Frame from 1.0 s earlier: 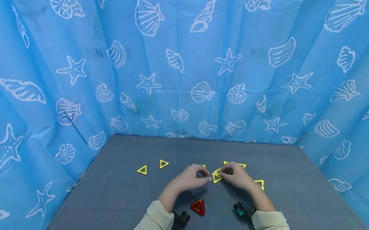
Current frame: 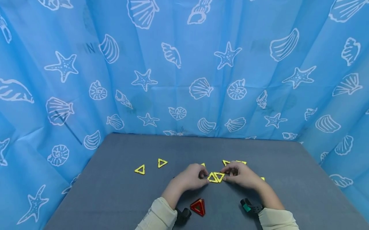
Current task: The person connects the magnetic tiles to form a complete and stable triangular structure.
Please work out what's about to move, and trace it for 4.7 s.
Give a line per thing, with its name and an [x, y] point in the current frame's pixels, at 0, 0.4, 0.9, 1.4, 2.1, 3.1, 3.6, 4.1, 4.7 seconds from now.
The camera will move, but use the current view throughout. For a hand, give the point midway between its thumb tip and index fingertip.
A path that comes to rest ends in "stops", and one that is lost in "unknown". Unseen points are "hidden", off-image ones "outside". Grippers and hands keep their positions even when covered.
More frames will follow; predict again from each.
yellow and red triangular tile: [202, 167] [202, 167] [202, 169] [203, 170] [205, 172] [204, 174] [206, 173] [208, 175] [208, 176]
left hand: [213, 180] [212, 182] [212, 171] [210, 171] [210, 169] [210, 172] [213, 170] [215, 173] [214, 175]

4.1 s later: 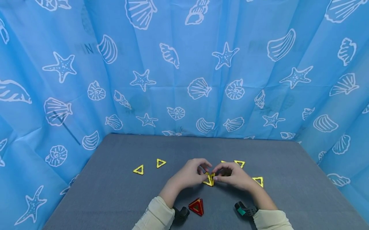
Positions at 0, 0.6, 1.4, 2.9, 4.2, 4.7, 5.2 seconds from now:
yellow and red triangular tile: [224, 164] [224, 164] [224, 164] [226, 165] [220, 169] [212, 174] [210, 176]
right hand: [217, 175] [217, 175] [216, 175] [228, 165] [220, 169] [213, 174] [214, 173]

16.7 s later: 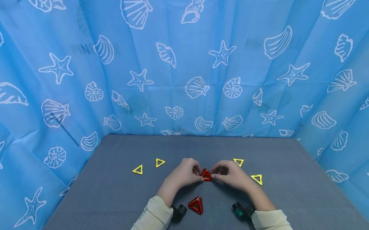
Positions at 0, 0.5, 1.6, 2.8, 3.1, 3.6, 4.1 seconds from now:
yellow and red triangular tile: [160, 162] [160, 162] [160, 162] [166, 162] [173, 163] [179, 163] [184, 164]
yellow and red triangular tile: [239, 162] [239, 162] [239, 162] [229, 165] [227, 164] [224, 165] [215, 162]
left hand: [206, 178] [199, 168] [163, 157] [169, 161] [176, 162] [182, 163] [187, 163]
right hand: [216, 174] [231, 161] [241, 162] [232, 166] [230, 166] [228, 165] [220, 162]

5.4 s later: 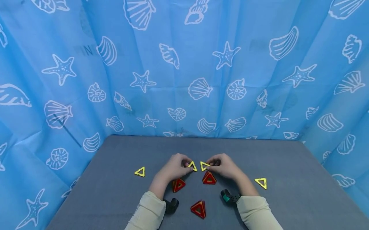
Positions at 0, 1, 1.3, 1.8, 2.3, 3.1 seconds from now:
right hand: [210, 166] [208, 167] [208, 167] [207, 170] [211, 164] [257, 178]

